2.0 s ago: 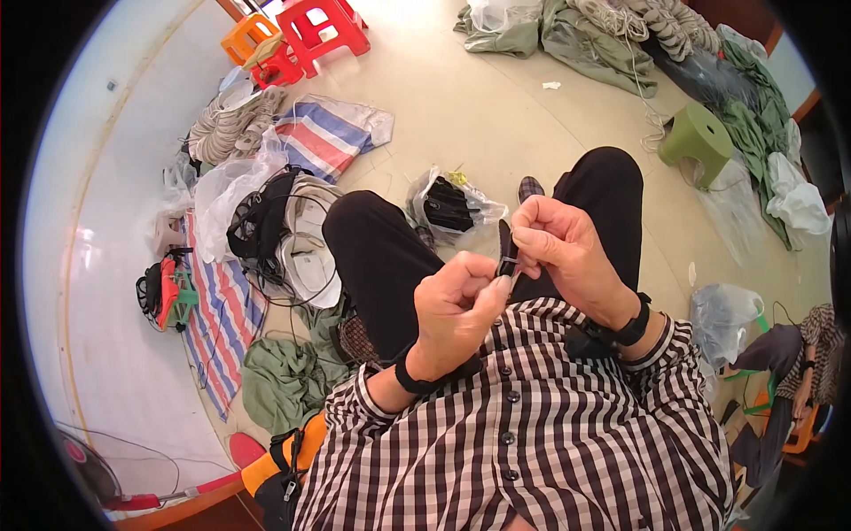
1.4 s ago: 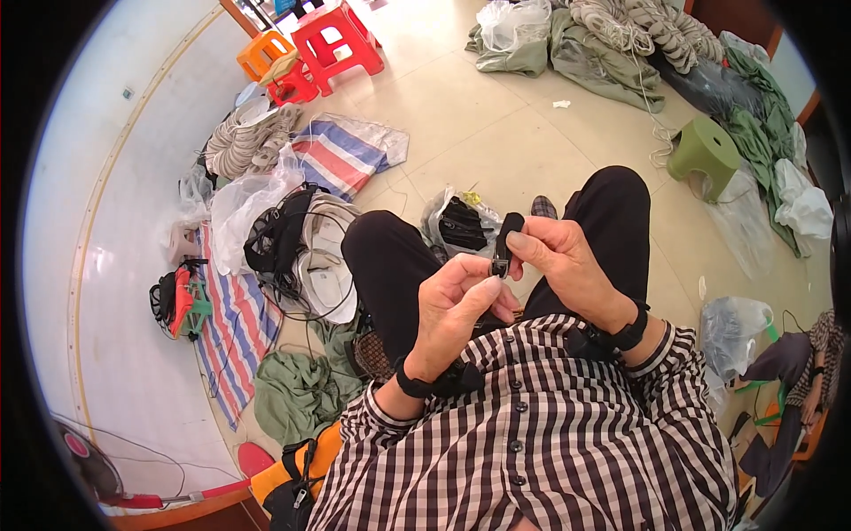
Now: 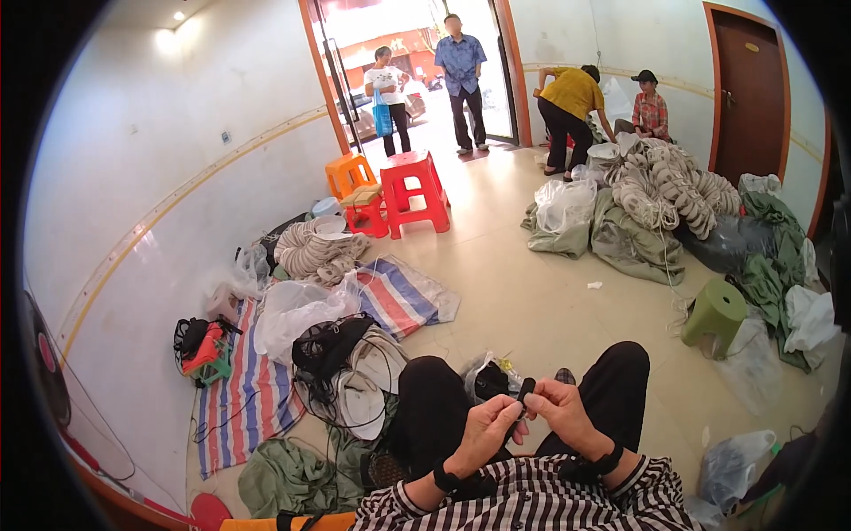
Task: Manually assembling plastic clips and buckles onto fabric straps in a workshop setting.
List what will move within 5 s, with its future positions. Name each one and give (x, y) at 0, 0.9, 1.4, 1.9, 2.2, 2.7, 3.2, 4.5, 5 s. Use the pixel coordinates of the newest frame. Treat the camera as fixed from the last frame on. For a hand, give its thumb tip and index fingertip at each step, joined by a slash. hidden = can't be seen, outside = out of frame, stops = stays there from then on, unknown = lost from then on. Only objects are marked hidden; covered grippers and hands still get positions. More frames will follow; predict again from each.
black strap with metal buckle: (521, 400) (534, 394) (528, 405) (483, 380) (478, 385) (482, 384) (509, 396) hidden hidden
left hand: (518, 406)/(527, 414) (526, 409)/(528, 417) (527, 410)/(531, 413) (479, 379)/(484, 376) (471, 377)/(476, 373) (460, 380)/(459, 369) (425, 379)/(431, 373) (402, 396)/(406, 393) (408, 466)/(410, 465)
right hand: (529, 399)/(532, 408) (527, 400)/(534, 400) (535, 387)/(535, 389) (500, 408)/(493, 409) (496, 404)/(495, 403) (496, 406)/(491, 406) (523, 406)/(516, 403) (499, 386)/(496, 388) (529, 373)/(524, 377)

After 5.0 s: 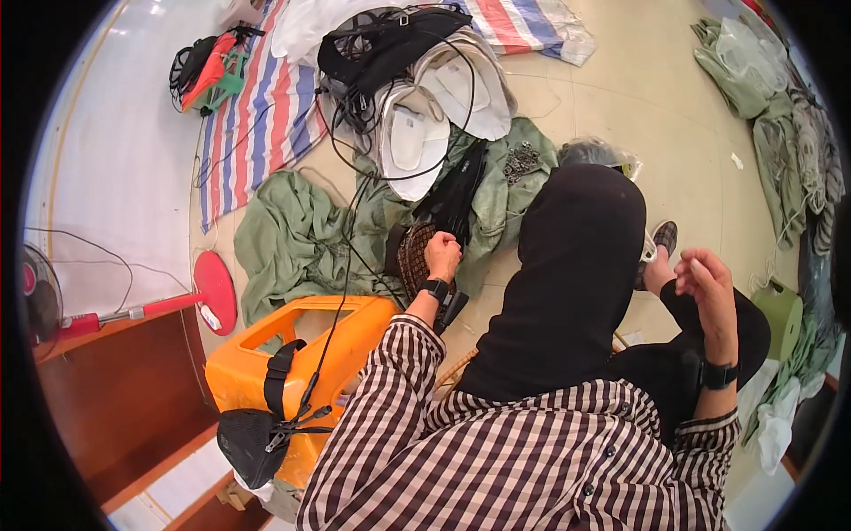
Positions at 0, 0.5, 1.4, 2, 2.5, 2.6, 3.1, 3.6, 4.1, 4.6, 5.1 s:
black fabric strap: hidden hidden hidden (484, 207) (501, 178) (505, 179) (501, 180) (497, 181) (493, 176) hidden hidden
small metal buckle: hidden hidden hidden hidden hidden hidden hidden hidden hidden (504, 185) (548, 222)
left hand: (451, 242)/(454, 239) (461, 226)/(451, 224) (477, 216)/(478, 213) (490, 207)/(489, 199) (504, 185)/(501, 188) (508, 184)/(503, 186) (513, 191)/(509, 186) (501, 185)/(495, 179) (494, 182)/(486, 181) (501, 165)/(497, 167) (628, 222)/(628, 216)
right hand: (693, 262)/(682, 258) (663, 275)/(654, 271) (674, 277)/(664, 274) (671, 275)/(660, 270) (667, 275)/(657, 272) (666, 276)/(657, 274) (659, 283)/(650, 280) (644, 281)/(632, 276) (641, 276)/(628, 271) unknown

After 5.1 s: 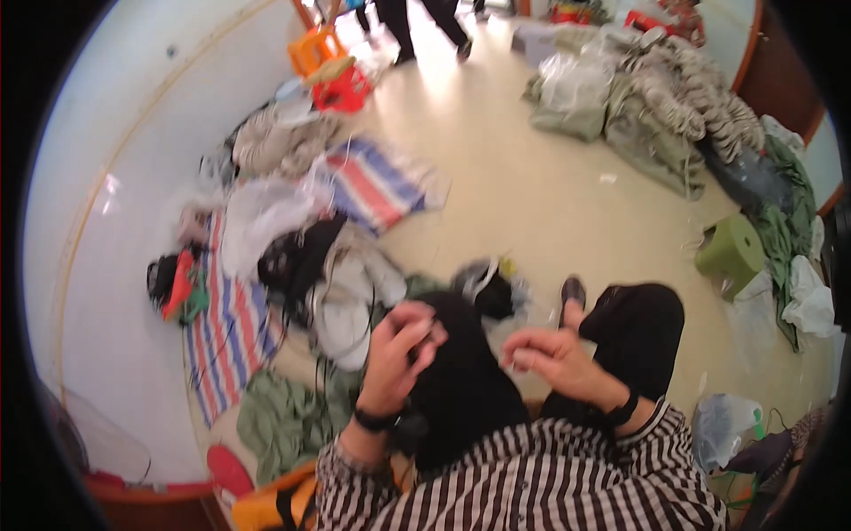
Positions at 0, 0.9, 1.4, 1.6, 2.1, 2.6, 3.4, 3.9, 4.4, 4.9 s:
black fabric strap: hidden (491, 363) (501, 373) (500, 373) (503, 375) (481, 370) (486, 368) (546, 395) (541, 407) (526, 382)
small metal buckle: (434, 344) (540, 387) (545, 393) (546, 393) (549, 402) (546, 404) hidden hidden (573, 424) (570, 393)
left hand: (422, 321)/(426, 317) (526, 382)/(542, 375) (535, 397)/(538, 390) (535, 398)/(538, 397) (532, 392)/(539, 398) (484, 347)/(520, 342) (486, 348)/(512, 319) (498, 391)/(510, 382) (528, 414)/(533, 412) (515, 391)/(517, 392)
right hand: (518, 355)/(505, 353) (545, 393)/(546, 382) (552, 398)/(555, 388) (553, 399)/(552, 384) (551, 409)/(544, 391) (552, 408)/(543, 394) (533, 404)/(520, 400) (556, 404)/(551, 402) (565, 417)/(554, 416) (569, 371)/(562, 367)

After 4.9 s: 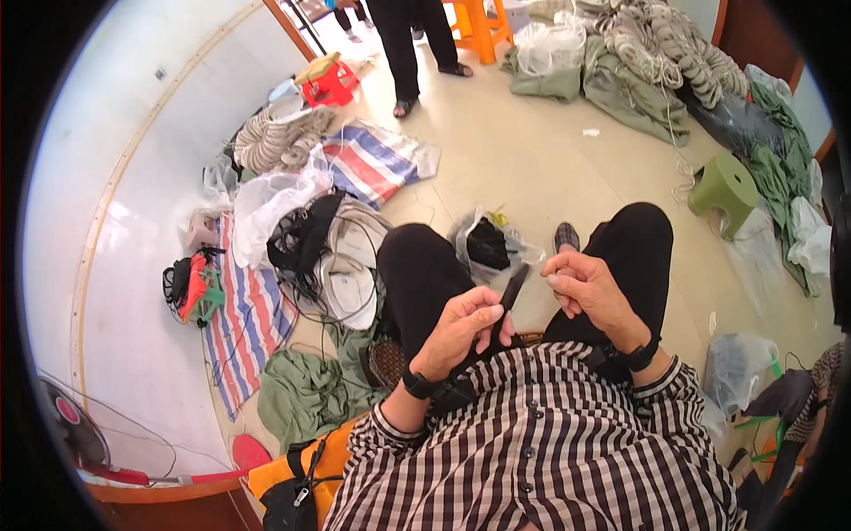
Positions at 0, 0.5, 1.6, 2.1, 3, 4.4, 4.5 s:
black fabric strap: (509, 297) (505, 287) (496, 296) (480, 291) (499, 273) (513, 276) (512, 276)
small metal buckle: (554, 305) (551, 285) hidden (526, 312) (544, 294) (547, 275) (547, 272)
left hand: (499, 306)/(502, 309) (493, 297)/(501, 296) (524, 299)/(524, 305) (514, 303)/(516, 311) (533, 294)/(533, 297) (511, 283)/(522, 281) (509, 283)/(521, 281)
right hand: (548, 282)/(542, 281) (551, 282)/(537, 276) (532, 297)/(522, 287) (534, 312)/(523, 299) (545, 293)/(539, 282) (554, 280)/(547, 268) (554, 278)/(546, 266)

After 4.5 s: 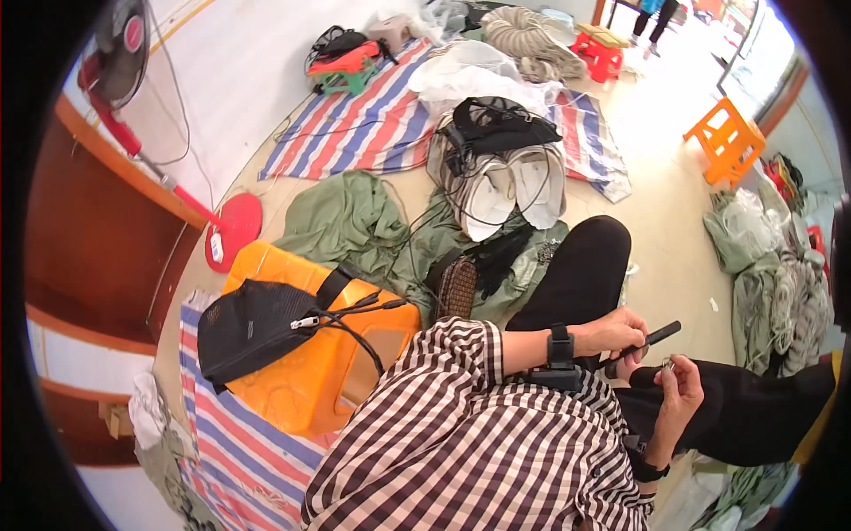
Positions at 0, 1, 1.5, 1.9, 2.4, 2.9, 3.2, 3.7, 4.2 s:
black fabric strap: (646, 341) (644, 370) (643, 372) (648, 379) (646, 374) (642, 380) (644, 382) (660, 381) (654, 387)
small metal buckle: (668, 364) (674, 371) (672, 370) (663, 380) (657, 374) (651, 377) (654, 379) (658, 382) (651, 387)
left hand: (641, 343)/(645, 349) (644, 366)/(642, 374) (646, 369)/(645, 376) (649, 373)/(646, 382) (646, 371)/(643, 380) (645, 374)/(643, 382) (651, 376)/(647, 385) (661, 375)/(655, 384) (649, 380)/(642, 389)
right hand: (666, 371)/(671, 360) (674, 375)/(676, 365) (676, 376)/(677, 363) (668, 382)/(669, 371) (662, 381)/(663, 368) (657, 383)/(656, 371) (659, 384)/(658, 372) (658, 388)/(662, 374) (654, 393)/(659, 380)

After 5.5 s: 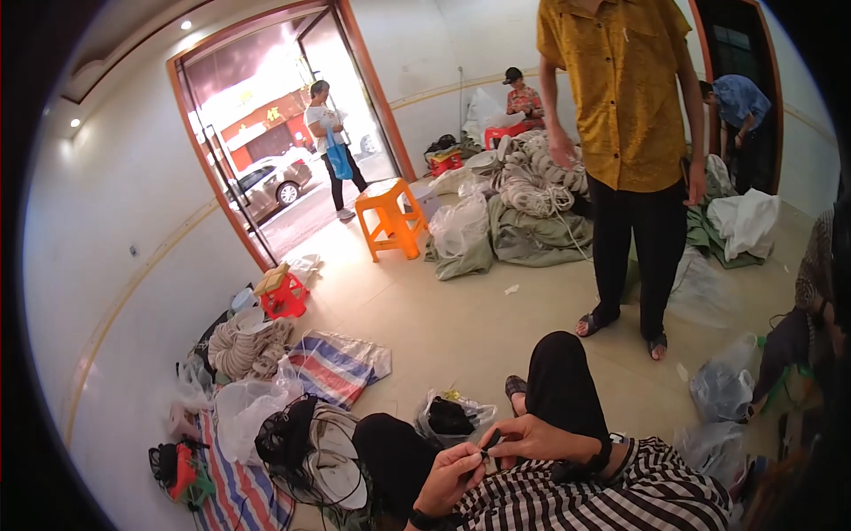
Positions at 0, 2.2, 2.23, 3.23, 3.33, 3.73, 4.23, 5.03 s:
black fabric strap: (485, 450) (483, 447) (484, 447) (493, 428) (492, 423) (485, 423) (487, 436) (478, 446)
left hand: (476, 455)/(481, 460) (476, 449)/(482, 453) (475, 449)/(482, 453) (479, 434)/(487, 429) (477, 429)/(486, 423) (473, 430)/(477, 429) (469, 440)/(472, 436) (469, 453)/(472, 460)
right hand: (490, 451)/(482, 448) (489, 445)/(484, 439) (488, 445)/(484, 440) (496, 438)/(500, 434) (495, 434)/(498, 429) (488, 435)/(491, 424) (486, 446)/(485, 433) (482, 448)/(473, 446)

